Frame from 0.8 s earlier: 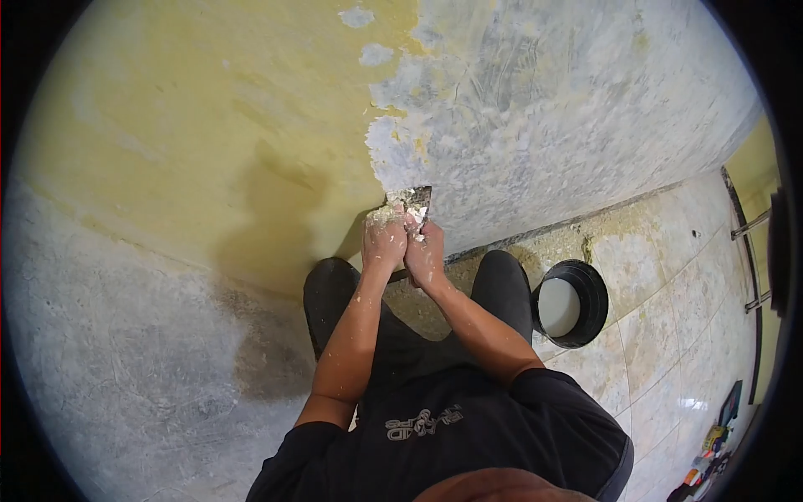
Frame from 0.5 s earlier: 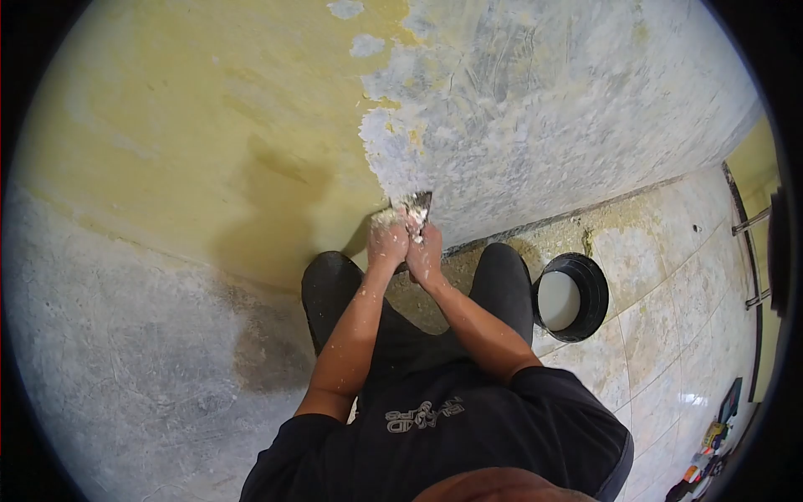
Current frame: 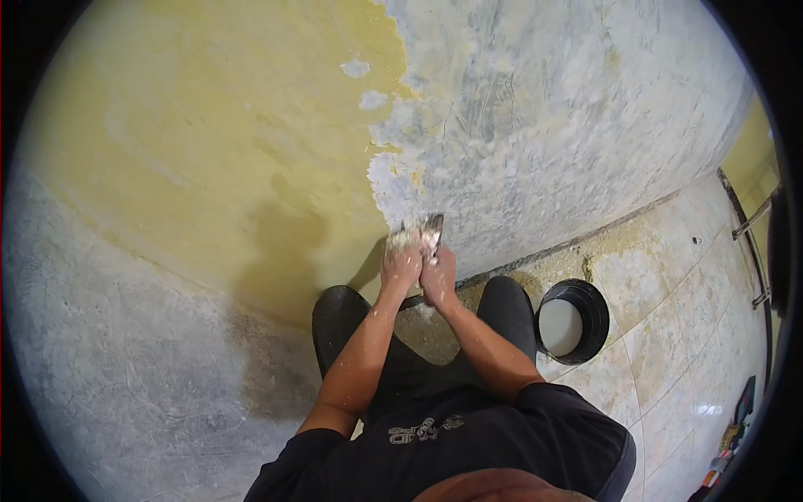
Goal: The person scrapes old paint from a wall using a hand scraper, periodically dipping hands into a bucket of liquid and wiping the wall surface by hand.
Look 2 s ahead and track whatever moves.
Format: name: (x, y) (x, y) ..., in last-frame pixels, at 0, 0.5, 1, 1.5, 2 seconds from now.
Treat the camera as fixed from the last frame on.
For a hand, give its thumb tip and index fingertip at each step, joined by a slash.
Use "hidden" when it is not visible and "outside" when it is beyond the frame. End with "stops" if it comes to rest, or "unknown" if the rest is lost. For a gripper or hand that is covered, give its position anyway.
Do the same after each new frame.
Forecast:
metal paint scraper: (428, 242) (444, 206) (431, 219) (530, 220) (566, 330)
left hand: (415, 233)/(417, 245) (431, 199)/(431, 209) (412, 196)/(424, 215) (444, 257)/(447, 250) (433, 280)/(442, 275)
right hand: (423, 242)/(421, 247) (441, 206)/(434, 227) (425, 211)/(420, 234) (526, 220)/(524, 226) (569, 345)/(571, 347)

